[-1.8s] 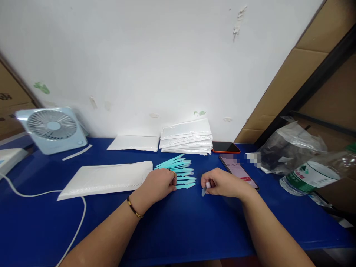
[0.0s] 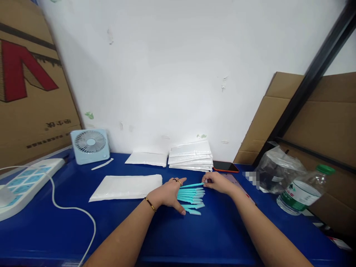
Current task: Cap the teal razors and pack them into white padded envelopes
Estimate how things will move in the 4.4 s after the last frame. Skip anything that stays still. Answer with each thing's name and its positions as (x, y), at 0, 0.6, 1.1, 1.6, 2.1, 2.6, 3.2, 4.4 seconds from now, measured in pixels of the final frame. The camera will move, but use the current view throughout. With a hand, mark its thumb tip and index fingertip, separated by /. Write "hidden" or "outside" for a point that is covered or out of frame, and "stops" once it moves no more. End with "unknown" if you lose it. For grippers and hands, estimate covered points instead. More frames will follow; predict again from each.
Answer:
bunch of teal razors: (191, 197) (190, 198) (194, 185) (205, 217) (214, 223) (212, 214) (219, 205) (199, 177)
white padded envelope: (128, 187) (128, 187) (128, 187) (128, 187) (128, 187) (130, 189) (160, 217) (192, 182)
left hand: (184, 216)/(187, 179) (184, 205)/(185, 198) (201, 190)/(199, 188) (204, 205)/(204, 203) (199, 199)/(196, 201) (138, 197)/(148, 180) (170, 241)/(179, 192) (196, 195)/(190, 165)
right hand: (204, 185)/(202, 184) (197, 206)/(191, 198) (186, 179)/(186, 175) (203, 230)/(197, 229) (203, 231)/(201, 228) (203, 223)/(214, 232) (218, 218)/(224, 217) (181, 158)/(192, 160)

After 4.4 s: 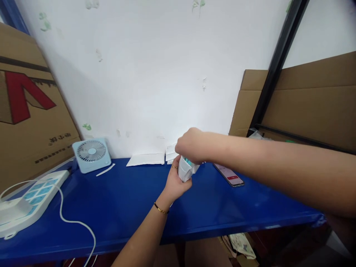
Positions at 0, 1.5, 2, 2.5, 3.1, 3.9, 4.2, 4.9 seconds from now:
white padded envelope: (186, 169) (180, 191) (172, 143) (182, 139) stops
white padded envelope: (146, 159) (146, 159) (146, 159) (146, 159) (146, 159) (153, 167) (174, 169) (176, 157)
left hand: (190, 179)/(182, 156) (187, 216)/(191, 215) (166, 201)/(160, 186) (166, 199)/(163, 186) (160, 180)/(157, 168) (162, 165)/(166, 159) (181, 184)/(182, 160) (183, 158)/(187, 157)
right hand: (174, 150)/(183, 150) (196, 219)/(192, 213) (189, 130)/(189, 134) (196, 135)/(198, 132) (190, 136)/(190, 131) (179, 175)/(180, 156) (191, 163)/(187, 161) (197, 165)/(191, 164)

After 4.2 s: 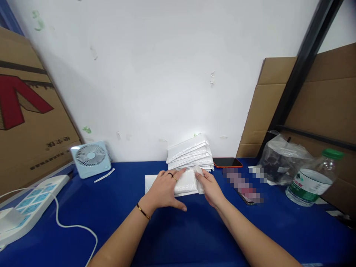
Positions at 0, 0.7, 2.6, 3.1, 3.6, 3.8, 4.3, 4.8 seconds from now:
white padded envelope: (175, 182) (176, 166) (99, 184) (108, 199) stops
bunch of teal razors: hidden hidden (192, 195) (195, 194) (198, 204) (198, 200) (201, 199) (197, 203)
left hand: (183, 200)/(185, 169) (186, 169)/(190, 167) (93, 186)/(115, 173) (172, 215)/(170, 193) (204, 226)/(194, 182) (197, 213)/(195, 180) (197, 207)/(197, 189) (198, 209)/(194, 191)
right hand: (196, 174)/(191, 171) (203, 174)/(196, 172) (202, 175)/(204, 181) (203, 178)/(200, 174) (203, 222)/(196, 188) (203, 212)/(195, 190) (223, 212)/(222, 212) (205, 190)/(199, 183)

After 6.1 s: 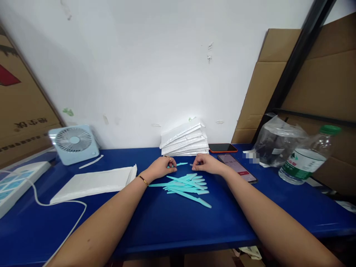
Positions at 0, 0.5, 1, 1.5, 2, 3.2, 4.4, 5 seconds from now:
teal razor: hidden (182, 178) (178, 169) (180, 167) hidden hidden hidden hidden
left hand: (177, 170)/(175, 168) (179, 180)/(177, 180) (174, 168)/(174, 168) (183, 180)/(180, 182) (175, 167)/(172, 168) (183, 184)/(179, 183) (180, 176)/(177, 175) (183, 182)/(180, 183)
right hand: (192, 169)/(194, 169) (191, 178)/(191, 176) (197, 166)/(199, 166) (193, 181)/(194, 177) (197, 169)/(199, 167) (196, 183)/(197, 182) (200, 181)/(201, 178) (195, 183)/(196, 181)

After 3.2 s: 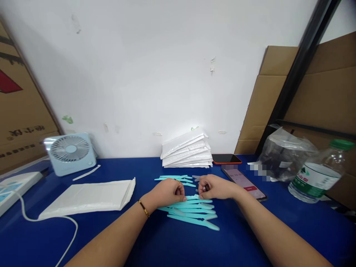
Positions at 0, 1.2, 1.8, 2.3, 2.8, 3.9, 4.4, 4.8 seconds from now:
teal razor: hidden hidden (191, 201) (191, 201) (181, 183) hidden hidden hidden
left hand: (187, 201)/(182, 200) (183, 192)/(179, 191) (187, 199)/(183, 199) (184, 194)/(180, 188) (178, 185)/(174, 183) (189, 211)/(187, 203) (179, 185)/(176, 186) (192, 222)/(188, 217)
right hand: (201, 200)/(202, 199) (206, 199)/(207, 194) (201, 201)/(200, 198) (207, 196)/(208, 191) (206, 184)/(208, 184) (202, 191)/(204, 192) (205, 186)/(205, 189) (209, 186)/(209, 189)

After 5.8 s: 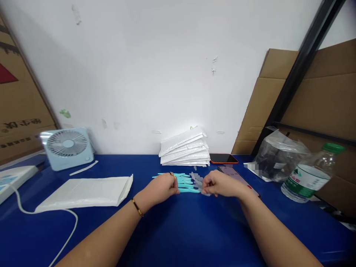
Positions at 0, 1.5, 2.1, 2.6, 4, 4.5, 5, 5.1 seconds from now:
teal razor: hidden (174, 187) (182, 181) (184, 175) stops
left hand: (180, 191)/(176, 192) (176, 187)/(179, 188) (179, 182)/(181, 182) (179, 192)/(177, 190) (178, 187)/(175, 188) (178, 181)/(176, 182) (179, 195)/(178, 192) (178, 190)/(176, 190)
right hand: (202, 193)/(204, 195) (195, 180)/(195, 181) (192, 181)/(192, 182) (201, 182)/(201, 181) (197, 182)/(198, 183) (194, 183)/(195, 183) (195, 193)/(196, 190) (196, 189)/(196, 189)

